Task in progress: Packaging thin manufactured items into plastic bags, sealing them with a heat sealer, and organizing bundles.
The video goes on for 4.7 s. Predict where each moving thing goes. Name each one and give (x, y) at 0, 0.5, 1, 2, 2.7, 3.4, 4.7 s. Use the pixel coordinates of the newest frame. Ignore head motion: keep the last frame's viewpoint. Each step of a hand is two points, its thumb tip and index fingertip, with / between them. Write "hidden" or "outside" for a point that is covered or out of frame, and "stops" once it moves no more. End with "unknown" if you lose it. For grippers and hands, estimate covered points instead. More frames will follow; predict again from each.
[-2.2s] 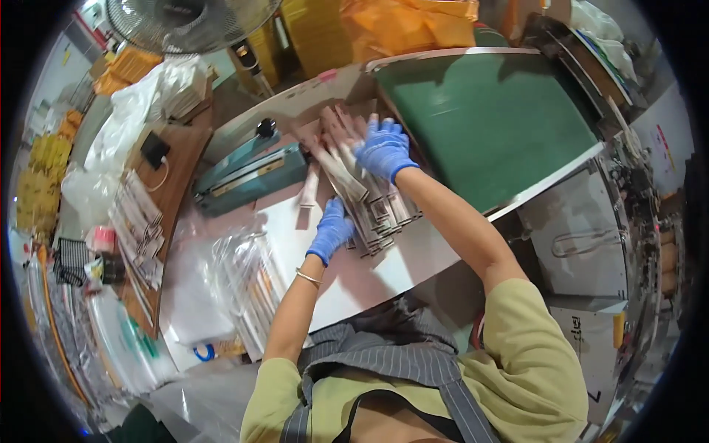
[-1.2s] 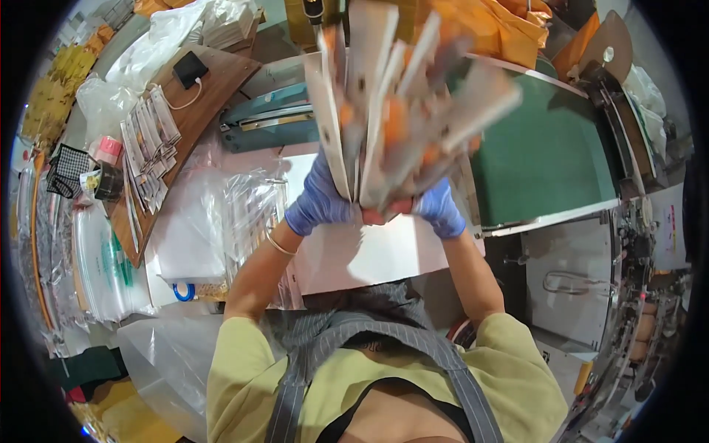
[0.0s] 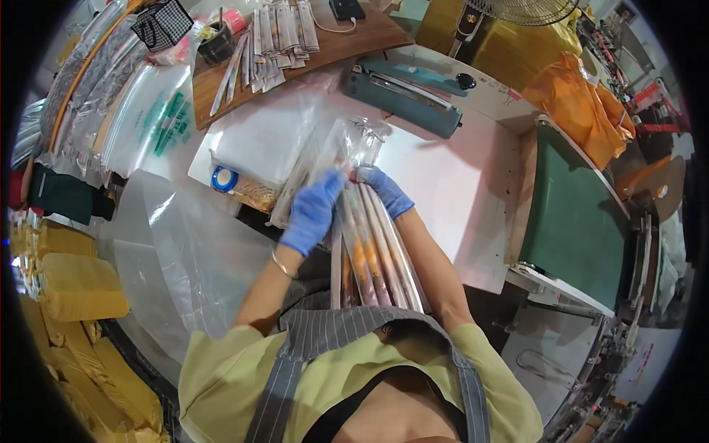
bundle of wrapped chopsticks: (371, 249) (405, 260) (450, 200) (482, 134) (432, 167) (375, 154) (175, 278)
small clear plastic bag: (338, 161) (401, 171) (458, 185) (489, 126) (435, 154) (378, 147) (172, 275)
sealed pack of wrapped chopsticks: (305, 177) (305, 177) (305, 177) (305, 177) (305, 177) (305, 177) (190, 286)
large clear plastic sack: (183, 260) (183, 260) (183, 260) (183, 260) (183, 260) (183, 260) (161, 292)
teal heat sealer lever with black knob: (415, 73) (415, 73) (415, 73) hidden (404, 58) (410, 84) (401, 70)
left hand: (327, 185)/(331, 172) (382, 228)/(389, 225) (431, 164)/(436, 161) (482, 67)/(479, 67) (438, 143)/(436, 141) (368, 117)/(364, 122) (122, 274)/(115, 245)
right hand: (354, 174)/(343, 176) (433, 237)/(414, 237) (484, 239)/(479, 227) (544, 115)/(556, 106) (452, 50)/(455, 50) (458, 98)/(464, 95) (210, 291)/(195, 254)

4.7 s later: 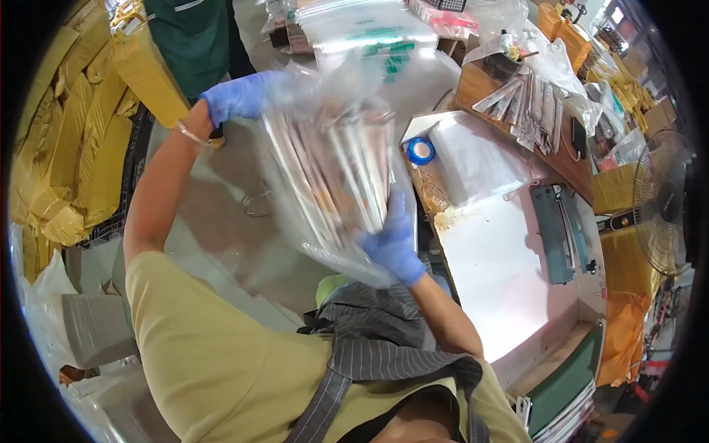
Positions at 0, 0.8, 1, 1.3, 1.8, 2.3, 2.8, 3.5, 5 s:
large clear plastic sack: (332, 177) (338, 170) (338, 150) (404, 140) hidden hidden hidden hidden (354, 155)
bundle of wrapped chopsticks: (565, 421) (565, 421) (565, 421) (565, 421) (565, 421) (565, 421) (565, 421) (548, 387) (581, 343)
left hand: (281, 104)/(310, 78) (285, 59)/(289, 63) (285, 30)/(291, 32) (474, 210)/(483, 181) (525, 278)/(535, 262) (544, 294)/(552, 273) (535, 283)/(542, 272) (543, 331)/(553, 321) (551, 328)/(574, 306)
right hand: (362, 225)/(390, 187) (371, 243)/(377, 220) (377, 217)/(383, 201) (445, 213)/(467, 194) (531, 441)/outside (542, 431)/outside (538, 436)/outside (554, 442)/outside (551, 346)/(581, 340)

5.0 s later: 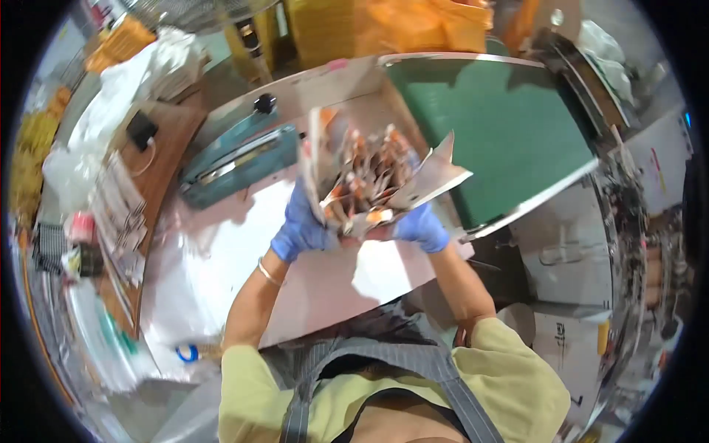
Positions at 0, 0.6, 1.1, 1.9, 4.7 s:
bundle of wrapped chopsticks: (366, 177) (330, 311) (324, 331) (320, 338) (318, 294)
small clear plastic bag: hidden hidden (179, 299) (224, 299) (314, 280)
left hand: (342, 221)/(314, 168) (314, 267)/(284, 227) (207, 311)/(200, 309) (219, 316)/(227, 314) (270, 280)/(267, 284)
right hand: (360, 247)/(364, 166) (305, 245)/(299, 222) (296, 282)/(286, 283) (278, 285)/(277, 289) (500, 295)/(510, 282)

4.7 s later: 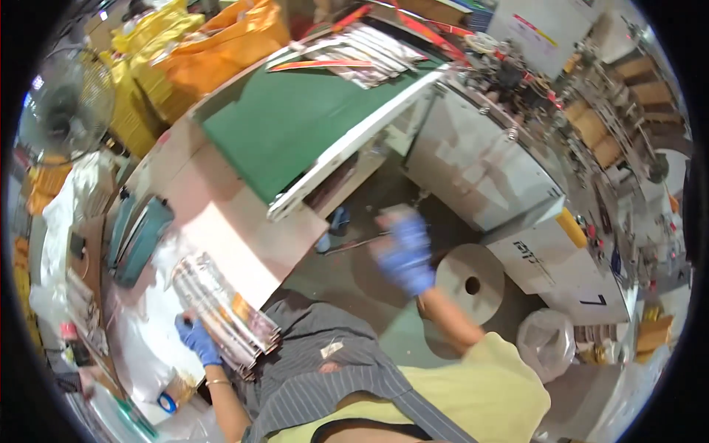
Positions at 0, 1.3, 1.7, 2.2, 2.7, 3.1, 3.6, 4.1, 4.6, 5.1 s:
bundle of wrapped chopsticks: (225, 310) (121, 309) (159, 267) (181, 271) (183, 289) (174, 299) stops
small clear plastic bag: (216, 299) (122, 298) (154, 256) (176, 267) (180, 285) (171, 294) stops
red and white chopstick wrappers: (323, 64) (323, 64) (323, 64) (323, 64) (323, 64) (308, 91) (265, 264) (242, 249) (224, 264) (246, 296)
left hand: (192, 312)/(192, 316) (103, 257)/(102, 257) (172, 249)/(163, 232) (157, 258)/(165, 256) (164, 293)/(168, 287) (162, 282)/(165, 275) (211, 227)/(219, 236) (253, 302)/(268, 294) (221, 314)/(244, 310) (241, 330)/(253, 329)
right hand: (395, 250)/(398, 232) (125, 250)/(110, 242) (120, 205)/(121, 198) (141, 186)/(141, 188) (160, 187)/(160, 182) (292, 89)/(293, 88) (306, 287)/(307, 278) (235, 247)/(233, 235) (212, 215)/(214, 216) (249, 259)/(254, 253)

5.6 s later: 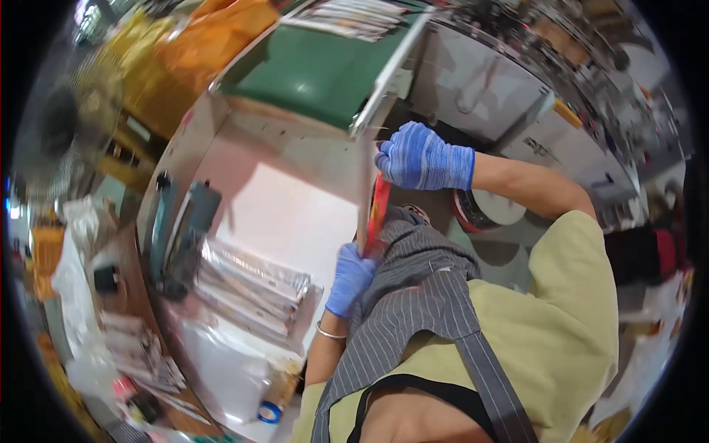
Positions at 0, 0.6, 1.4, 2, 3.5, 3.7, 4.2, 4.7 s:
red and white chopstick wrappers: (377, 210) (501, 200) (535, 189) (508, 187) outside outside outside outside
bare wooden chopsticks: hidden hidden hidden (506, 165) outside outside outside hidden
left hand: (375, 243)/(380, 244) (438, 229)/(440, 229) (472, 223)/(474, 227) (469, 220)/(469, 231) (514, 32)/(502, 25) outside outside outside
right hand: (389, 167)/(399, 160) (525, 179)/(533, 191) (535, 159)/(530, 157) (510, 185)/(500, 171) outside outside outside unknown

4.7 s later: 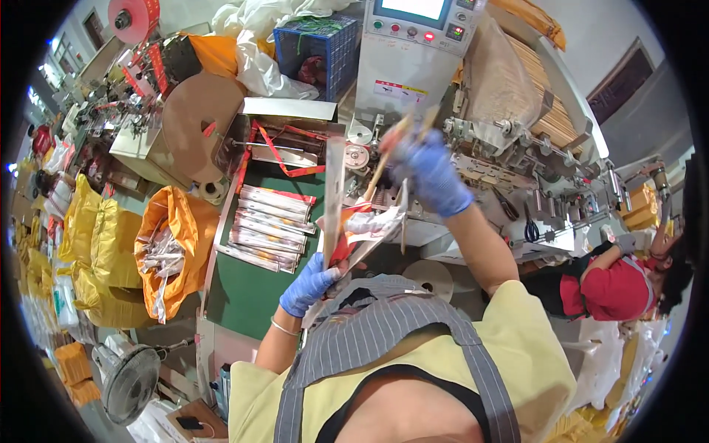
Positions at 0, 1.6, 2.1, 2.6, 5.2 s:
red and white chopstick wrappers: (352, 230) (251, 147) (266, 116) (306, 119) (261, 263)
bare wooden chopsticks: (401, 166) (430, 141) (372, 226) (378, 170) hidden
left hand: (345, 268)/(357, 264) (242, 168)/(279, 168) (288, 115)/(300, 133) (339, 147)/(342, 150) (290, 265)/(300, 266)
right hand: (409, 130)/(402, 136) (438, 82)/(434, 91) (346, 195)/(345, 208) (373, 141)/(370, 146) (326, 174)/(321, 164)

